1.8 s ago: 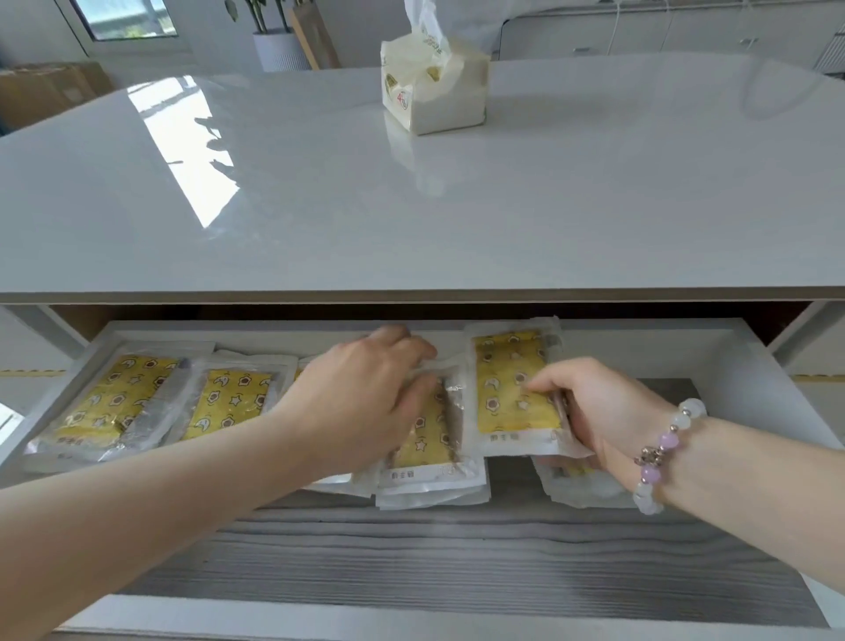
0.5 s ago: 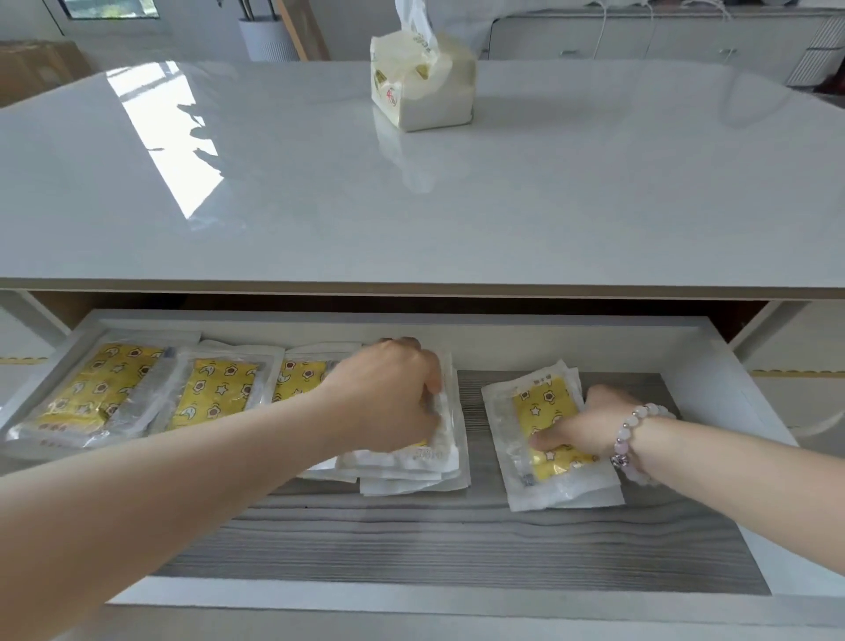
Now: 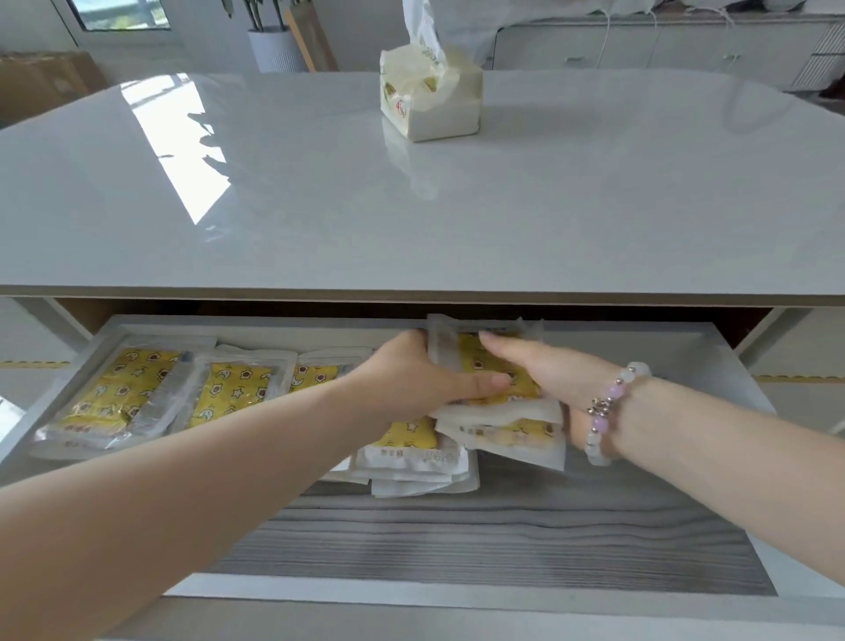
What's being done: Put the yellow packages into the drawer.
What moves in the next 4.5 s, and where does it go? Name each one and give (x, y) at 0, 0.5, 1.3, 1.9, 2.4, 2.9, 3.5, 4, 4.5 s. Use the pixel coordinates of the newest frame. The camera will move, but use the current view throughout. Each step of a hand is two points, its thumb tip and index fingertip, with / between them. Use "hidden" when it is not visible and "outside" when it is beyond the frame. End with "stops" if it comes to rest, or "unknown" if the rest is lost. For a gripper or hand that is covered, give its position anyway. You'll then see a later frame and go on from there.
yellow package in clear wrapper: (495, 370) (322, 387) (327, 405) (324, 402) (324, 402) (324, 402) (324, 402) (324, 402) hidden
yellow package in clear wrapper: (518, 431) (451, 402) (443, 382) (421, 398) (395, 390) (395, 390) (395, 390) (395, 390) hidden
left hand: (511, 375)/(458, 352) (336, 404)/(283, 374) (328, 335)/(287, 362) (424, 446)/(434, 364) (296, 485)/(326, 334) (247, 485)/(281, 356) (255, 446)/(264, 352) unknown
right hand: (446, 335)/(471, 356) (433, 384)/(442, 376) (442, 376)/(473, 377) (409, 386)/(452, 345) (367, 454)/(384, 350) (378, 458)/(395, 423) (367, 470)/(390, 393) unknown

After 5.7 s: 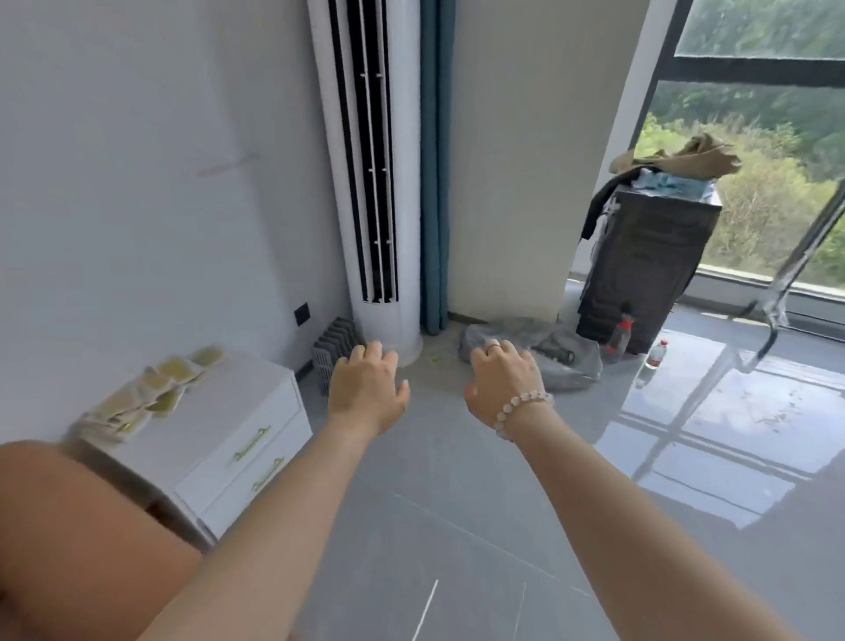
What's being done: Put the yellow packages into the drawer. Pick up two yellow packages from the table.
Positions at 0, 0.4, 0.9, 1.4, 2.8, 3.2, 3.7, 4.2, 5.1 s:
yellow package in clear wrapper: (121, 400) (121, 400) (121, 400) (121, 400) (121, 400) (98, 406) (93, 390) (158, 365) (191, 366)
yellow package in clear wrapper: hidden hidden hidden hidden hidden hidden hidden (105, 395) (108, 415)
left hand: (405, 374)/(389, 361) (305, 331)/(292, 327) (261, 290)/(249, 289) (235, 271)/(223, 272) (99, 400)/(78, 421) (104, 413)/(76, 430) (101, 392)/(94, 401) (163, 359)/(160, 366) (118, 409)/(83, 430)
right hand: (473, 373)/(475, 358) (342, 331)/(347, 321) (291, 279)/(298, 275) (264, 251)/(267, 251) (210, 364)/(210, 364) (200, 375)/(198, 377) (174, 373)/(172, 374) (153, 368)/(151, 375) (184, 368)/(182, 370)

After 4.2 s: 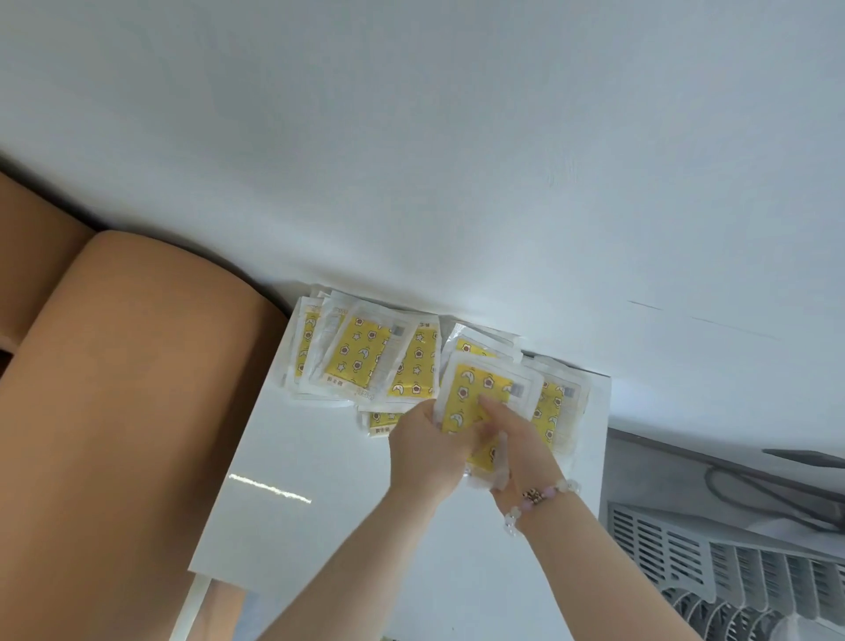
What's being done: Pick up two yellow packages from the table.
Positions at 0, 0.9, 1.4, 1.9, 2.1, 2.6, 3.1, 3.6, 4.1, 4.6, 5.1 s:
yellow package in clear wrapper: (478, 407) (521, 459) (505, 440) hidden hidden hidden hidden hidden hidden hidden hidden
yellow package in clear wrapper: (358, 352) (360, 346) (415, 370) (516, 427) (524, 445) (530, 475) (535, 473) (541, 461) (531, 454) (534, 442) hidden
yellow package in clear wrapper: (416, 362) (416, 362) (416, 362) (416, 362) (416, 362) (404, 355) (404, 355) (469, 469) (452, 431) (463, 467) (504, 483)
left hand: (497, 416)/(479, 415) (379, 353)/(320, 329) (435, 374)/(412, 361) (530, 443)/(484, 397) (529, 459)/(502, 410) (426, 354)/(357, 340) (429, 350)/(404, 342) (476, 481)/(467, 423) (460, 432)/(454, 412) (481, 442)/(509, 383) (544, 450)/(579, 386)
right hand: (469, 395)/(454, 395) (510, 446)/(506, 440) (540, 409)/(507, 409) (505, 427)/(488, 418) (497, 440)/(486, 434) (510, 462)/(509, 453) (512, 458)/(513, 450) (531, 445)/(523, 437) (528, 441)/(523, 431) (527, 437)/(506, 429) (499, 470)/(481, 450)

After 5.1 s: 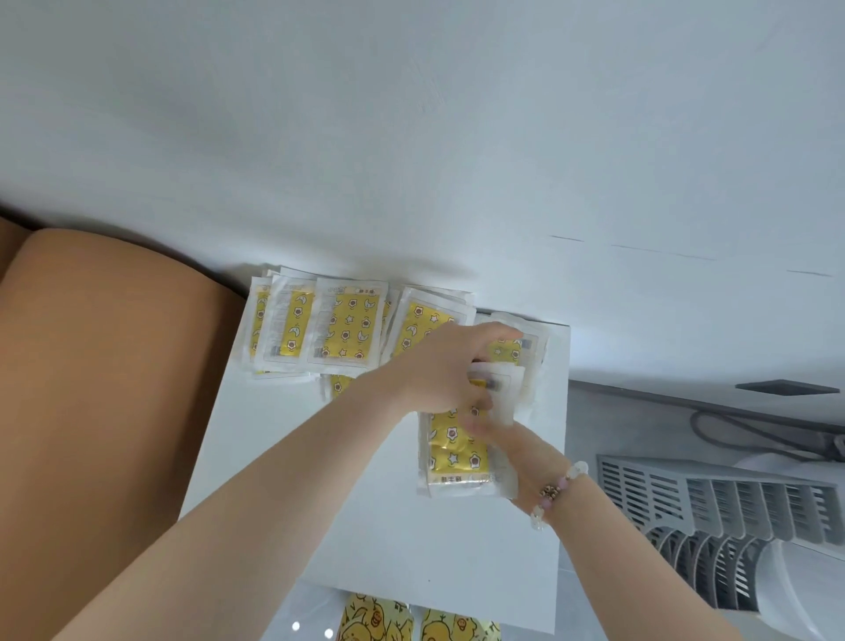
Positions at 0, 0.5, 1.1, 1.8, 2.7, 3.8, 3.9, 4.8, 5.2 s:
yellow package in clear wrapper: (461, 434) (509, 425) (528, 425) hidden (598, 448) hidden hidden hidden hidden
yellow package in clear wrapper: (424, 326) (424, 326) (449, 332) (518, 415) hidden hidden hidden hidden hidden
left hand: (493, 396)/(525, 331) (422, 335)/(379, 327) (442, 331)/(418, 330) (511, 416)/(476, 369) (452, 463)/(448, 408) unknown
right hand: (444, 418)/(435, 404) (481, 435)/(482, 418) (501, 426)/(497, 408) (533, 417)/(537, 425) (582, 404)/(544, 404) unknown

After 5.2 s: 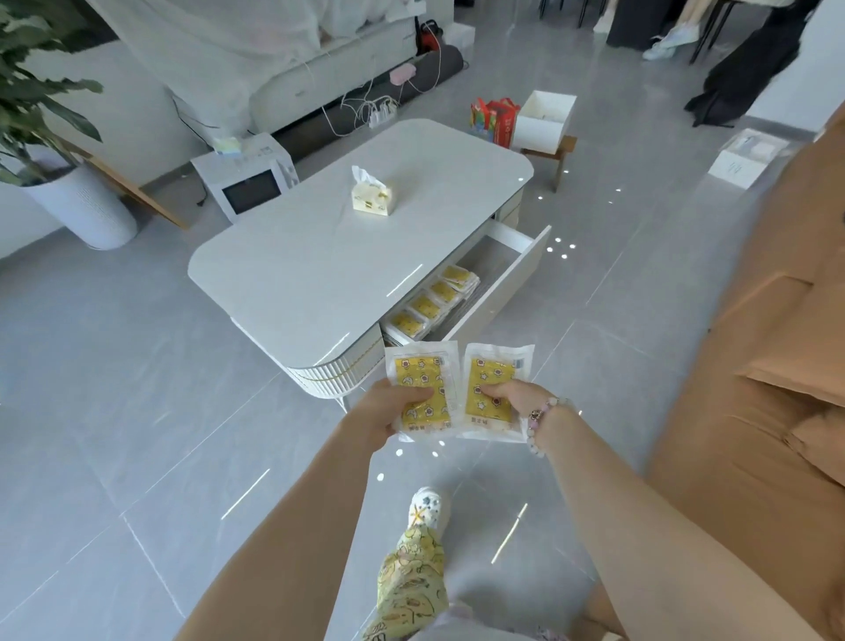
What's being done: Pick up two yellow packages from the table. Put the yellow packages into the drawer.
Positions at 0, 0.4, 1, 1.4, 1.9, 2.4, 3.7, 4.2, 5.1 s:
yellow package in clear wrapper: (491, 390) (488, 313) (540, 267) (574, 215) (564, 207) (571, 189) (492, 253) stops
yellow package in clear wrapper: (422, 390) (429, 306) (485, 256) (521, 216) (520, 216) (510, 215) (481, 263) (479, 266) (476, 268)
left hand: (433, 397)/(430, 387) (437, 308)/(437, 304) (492, 256)/(492, 255) (528, 213)/(521, 217) (530, 210)/(519, 219) (516, 207)/(509, 218) (476, 260)/(470, 265) (470, 265)/(460, 254) (482, 271)/(463, 258)
right hand: (468, 387)/(477, 400) (470, 299)/(478, 315) (528, 244)/(532, 264) (564, 197)/(567, 212) (559, 188)/(560, 201) (561, 180)/(563, 183) (490, 249)/(494, 248) stops

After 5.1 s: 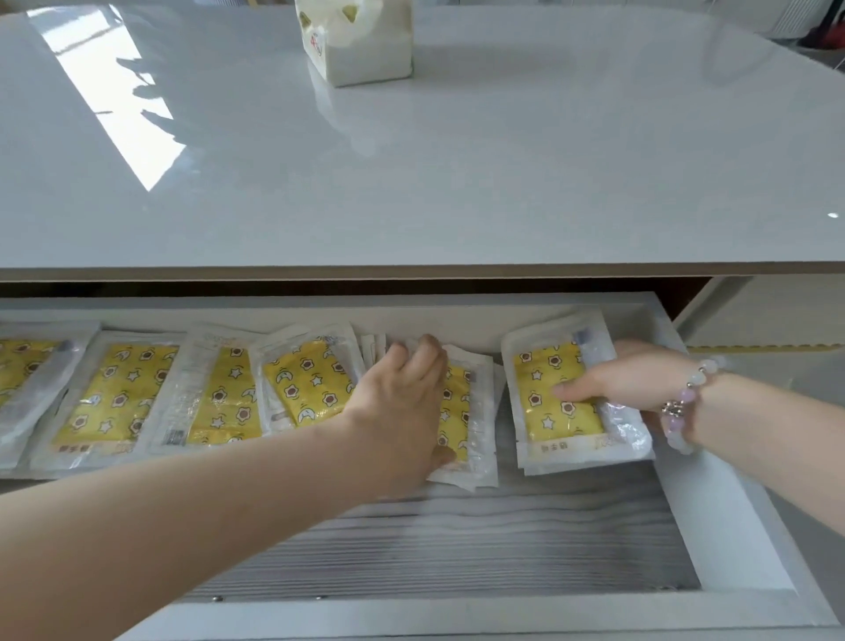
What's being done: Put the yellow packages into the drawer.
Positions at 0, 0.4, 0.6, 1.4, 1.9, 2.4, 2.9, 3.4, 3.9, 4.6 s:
yellow package in clear wrapper: (561, 391) (599, 377) (590, 392) (581, 395) (528, 374) (452, 397) (451, 412) stops
left hand: (461, 443)/(445, 350) (484, 481)/(536, 417) (488, 460)/(506, 401) (493, 473)/(520, 416) (452, 462)/(455, 351) (462, 458)/(465, 383) (477, 448)/(460, 384) (465, 431)/(456, 360) (362, 388)/(332, 336) (370, 417)/(350, 346)
right hand: (541, 394)/(572, 393) (577, 388)/(591, 389) (546, 408)/(571, 395) (576, 400)/(590, 402) (499, 374)/(513, 371) (448, 400)/(449, 393) (438, 450)/(431, 354) (443, 451)/(434, 373) (425, 430)/(421, 346) (431, 442)/(425, 348)

